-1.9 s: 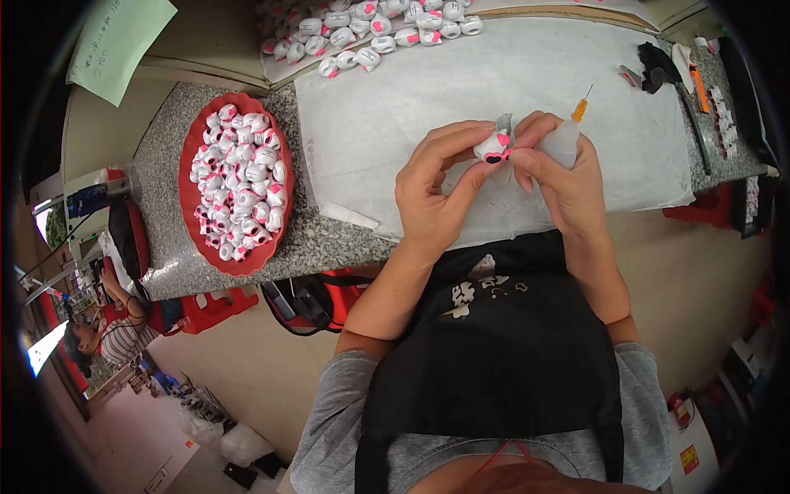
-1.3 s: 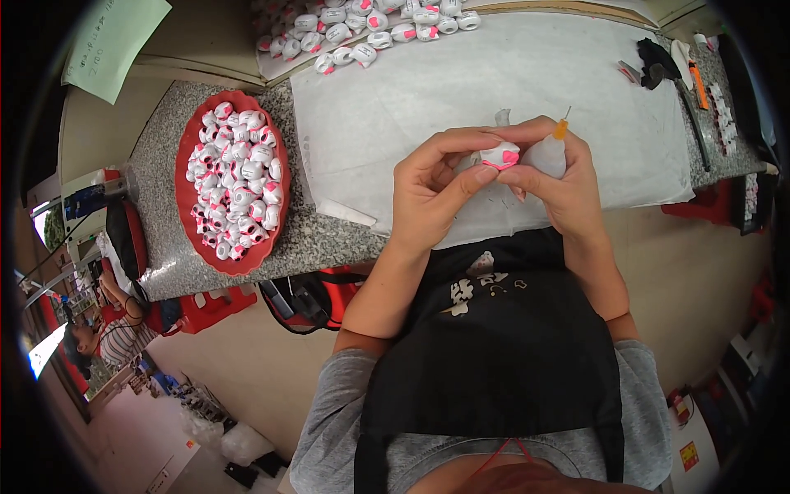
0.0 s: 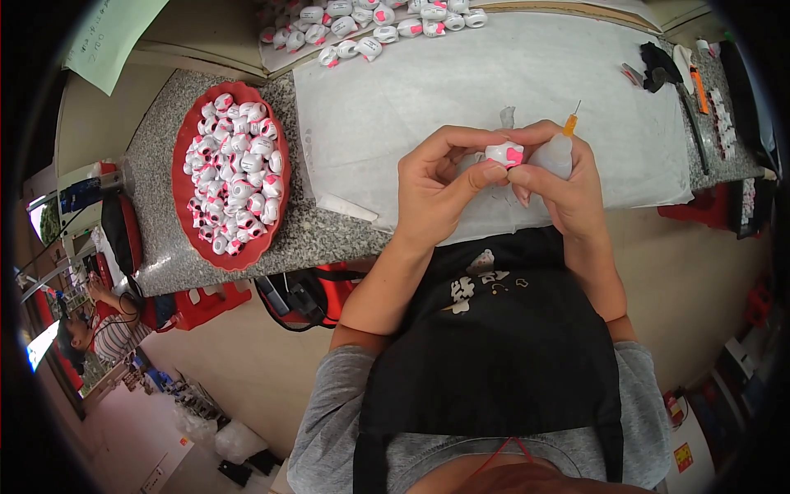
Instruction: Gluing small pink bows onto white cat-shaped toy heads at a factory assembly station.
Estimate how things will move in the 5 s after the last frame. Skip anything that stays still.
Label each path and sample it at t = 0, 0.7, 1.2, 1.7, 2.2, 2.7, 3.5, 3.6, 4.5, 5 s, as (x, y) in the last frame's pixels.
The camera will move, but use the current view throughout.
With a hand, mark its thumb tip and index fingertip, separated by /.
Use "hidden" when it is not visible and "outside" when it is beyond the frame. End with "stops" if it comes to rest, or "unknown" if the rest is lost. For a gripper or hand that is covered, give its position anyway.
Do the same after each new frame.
glue bottle with orange needle tip: (554, 153) (529, 142) (527, 118) (589, 114) (574, 137) (566, 135) (640, 159) (632, 181) (602, 206) (597, 209)
crumpled white tissue: (475, 158) (493, 153) (481, 125) (496, 112) (510, 100) stops
white cat toy head: (504, 154) (421, 110) (458, 133) (478, 127) (375, 141) hidden hidden hidden hidden hidden
white cat toy head: (369, 48) (369, 48) (369, 48) (369, 48) (369, 48) (370, 46) (493, 121) (490, 121) (493, 129) (497, 131)
left hand: (500, 169)/(497, 138) (432, 127)/(404, 97) (464, 149)/(445, 113) (480, 145)/(472, 108) (382, 149)/(359, 122) (379, 59)/(363, 38) (494, 137)/(474, 93) (491, 139)/(469, 94) (496, 149)/(479, 103) (500, 154)/(485, 105)
right hand: (515, 171)/(504, 138) (508, 147)/(512, 124) (492, 136)/(495, 119) (547, 118)/(553, 88) (530, 145)/(528, 117) (552, 150)/(563, 105) (636, 169)/(653, 135) (612, 193)/(650, 159) (560, 224)/(623, 191) (562, 225)/(618, 193)

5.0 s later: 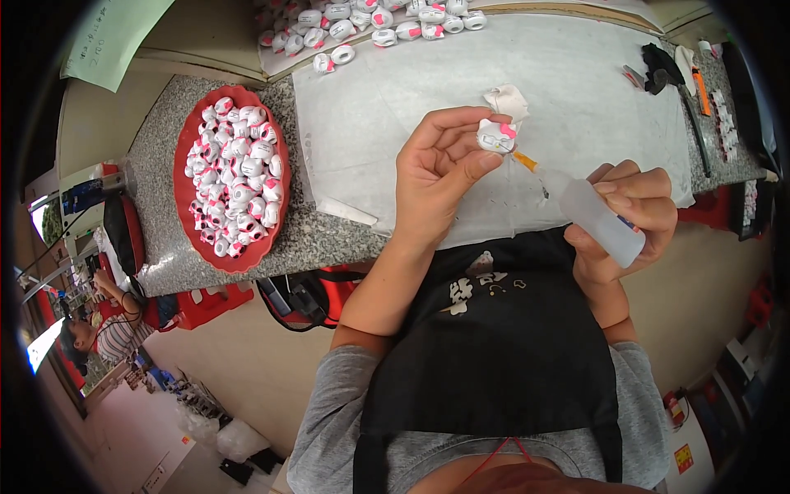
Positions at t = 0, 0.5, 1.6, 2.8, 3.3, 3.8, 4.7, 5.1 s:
glue bottle with orange needle tip: (595, 216) (589, 213) outside (570, 147) (560, 155) (568, 161) (567, 154) (583, 151)
white cat toy head: (496, 136) (500, 139) (475, 119) (503, 143) (510, 152) (518, 157) (520, 148) hidden
tiny pink toy sunglasses: hidden hidden hidden (503, 153) (509, 163) (517, 167) hidden hidden
left hand: (499, 159)/(484, 110) (506, 162)/(492, 119) (482, 138)/(461, 100) (503, 162)/(495, 121) (497, 168)/(497, 138) (505, 170)/(508, 135) (518, 169)/(519, 139) (236, 172)/(203, 163)
right hand: (559, 232)/(616, 201) (555, 230)/(607, 200) outside (522, 158)/(528, 147) (512, 173)/(510, 132) (521, 174)/(517, 137) (530, 162)/(528, 131) (544, 162)/(540, 103)

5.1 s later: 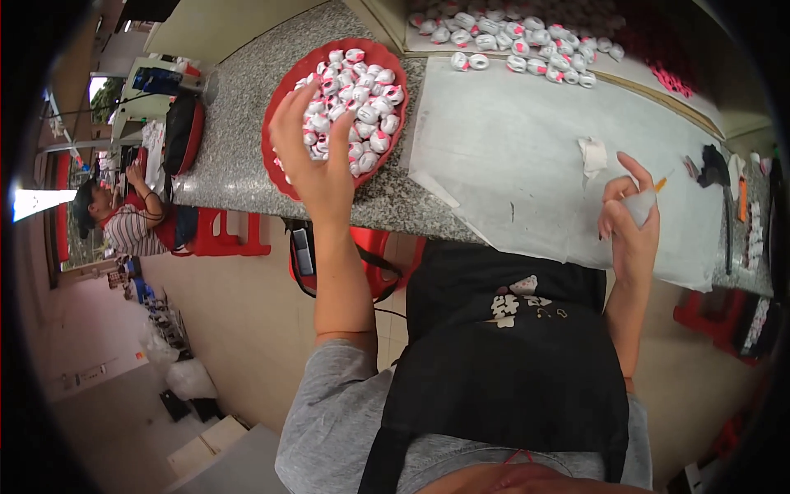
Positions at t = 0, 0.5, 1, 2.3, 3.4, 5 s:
glue bottle with orange needle tip: (639, 205) (642, 225) (677, 223) (647, 251) (642, 251) (652, 66)
white cat toy head: (459, 62) (458, 59) (581, 153) (581, 167) (587, 177) (569, 149)
left hand: (366, 106)/(343, 82) (461, 64)/(461, 49) (576, 161)/(581, 138) (576, 181)/(577, 142) (583, 193)/(589, 156) (568, 164)/(567, 129)
right hand: (610, 203)/(618, 160) (638, 235)/(641, 208) (671, 238)/(676, 213) (614, 258)/(664, 246) (614, 253)/(657, 245) (653, 75)/(651, 56)

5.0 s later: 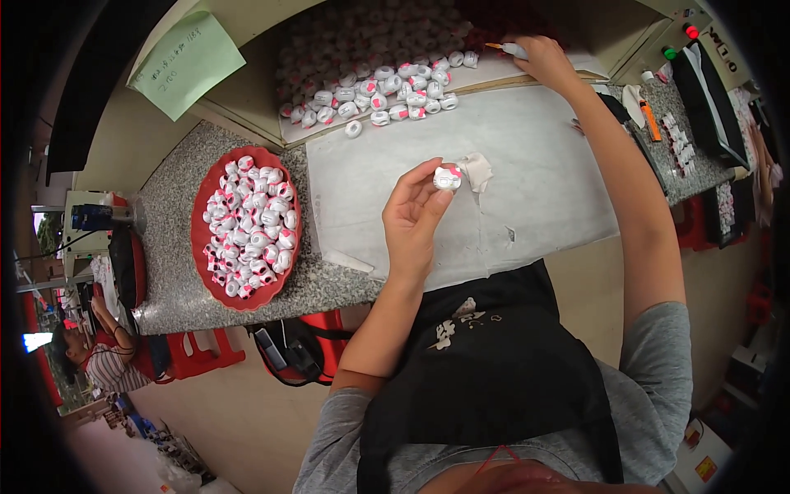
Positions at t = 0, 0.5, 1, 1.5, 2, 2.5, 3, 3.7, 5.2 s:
glue bottle with orange needle tip: (515, 51) (537, 46) (514, 60) (553, 128) (544, 190) (527, 192) (522, 205) stops
white cat toy head: (447, 178) (450, 178) (441, 175) (447, 181) (463, 190) (473, 194) (470, 198) (486, 217) (479, 205)
tiny pink toy sunglasses: hidden hidden (498, 62) (510, 131) (496, 188) (478, 207) (471, 207) (486, 226) (479, 215)
left hand: (450, 193)/(438, 161) (449, 193)/(438, 162) (443, 190)/(429, 160) (445, 196)/(433, 163) (465, 208)/(455, 175) (468, 211)/(467, 182) (467, 215)/(461, 185) (477, 230)/(478, 208) (469, 220)/(468, 194)
right hand: (519, 58)/(511, 41) (518, 52)/(516, 47) (508, 62)/(506, 51) (517, 135)/(511, 122) (507, 194)/(511, 184) (494, 206)/(497, 201) (490, 212)/(491, 185) (486, 232)/(481, 202) (486, 218)/(473, 190)

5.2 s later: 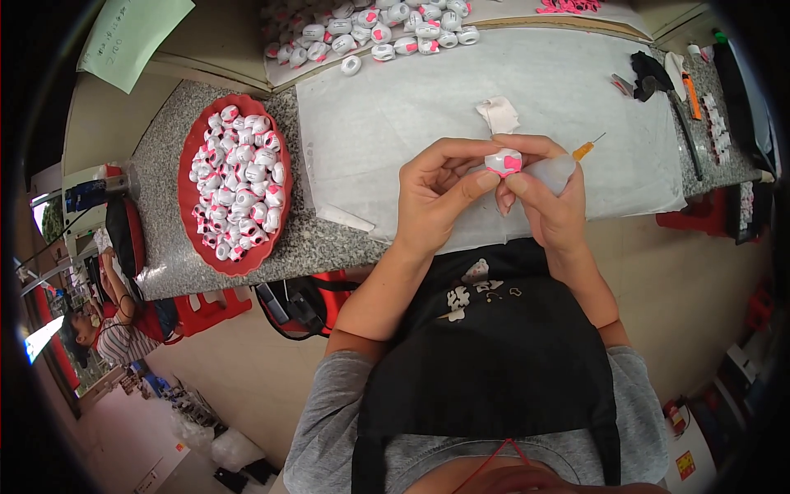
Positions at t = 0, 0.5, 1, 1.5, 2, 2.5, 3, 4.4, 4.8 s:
glue bottle with orange needle tip: (552, 173) (548, 158) (547, 162) (550, 173) (589, 150) (577, 201) (572, 211) (575, 200) (600, 54)
white cat toy head: (352, 65) (352, 65) (352, 65) (347, 65) (468, 119) (470, 135) (473, 137) (482, 141) (455, 132)
left hand: (490, 179)/(490, 147) (489, 170)/(484, 136) (476, 180)/(471, 145) (353, 76)/(340, 55) (473, 138)/(462, 105) (474, 157)/(456, 112) (474, 158)/(460, 113) (487, 162)/(475, 121) (462, 151)/(444, 112)
right hand: (511, 180)/(497, 142) (508, 169)/(493, 132) (505, 171)/(494, 118) (536, 200)/(540, 125) (588, 169)/(589, 128) (540, 224)/(595, 184) (531, 230)/(588, 197) (538, 219)/(593, 187) (583, 65)/(587, 41)

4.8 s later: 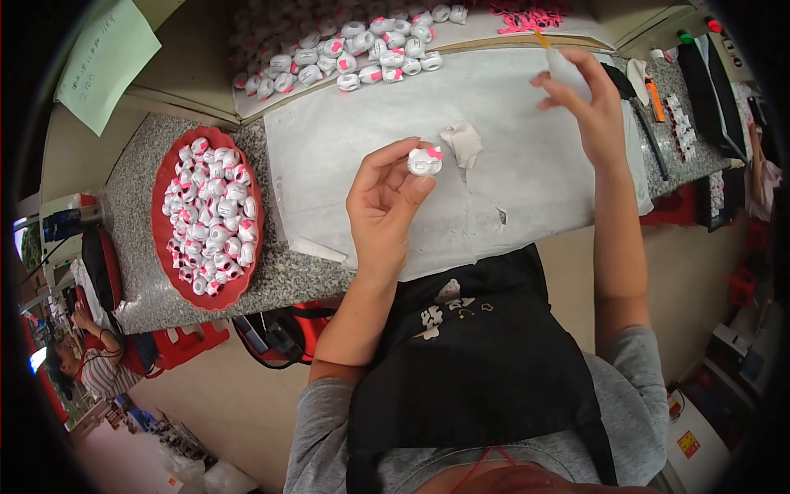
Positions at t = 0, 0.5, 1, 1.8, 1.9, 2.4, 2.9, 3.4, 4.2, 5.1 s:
glue bottle with orange needle tip: (565, 74) (552, 51) (508, 152) (525, 171) (521, 168) (511, 184) (514, 188) (514, 190) (516, 188) (546, 185)
white cat toy head: (425, 161) (429, 157) (470, 179) (456, 169) (459, 170) (459, 177) (476, 197) (475, 199) (474, 193) hidden
tiny pink toy sunglasses: hidden (525, 44) (510, 86) (470, 187) (466, 182) (460, 189) (477, 208) (476, 210) hidden hidden
left hand: (431, 179)/(413, 142) (437, 174)/(418, 136) (471, 199)/(466, 159) (449, 185)/(447, 156) (451, 186)/(451, 158) (456, 196)/(453, 162) (466, 210)/(469, 183) (466, 210)/(469, 186) (470, 209)/(469, 177) (386, 69)/(397, 51)
right hand: (549, 86)/(553, 62) (531, 58)/(536, 45) (478, 165)/(474, 159) (488, 184)/(489, 180) (484, 182)/(487, 180) (473, 201)/(475, 164) (476, 216)/(473, 181) (478, 216)/(472, 180) (486, 204)/(472, 174) (543, 197)/(539, 155)

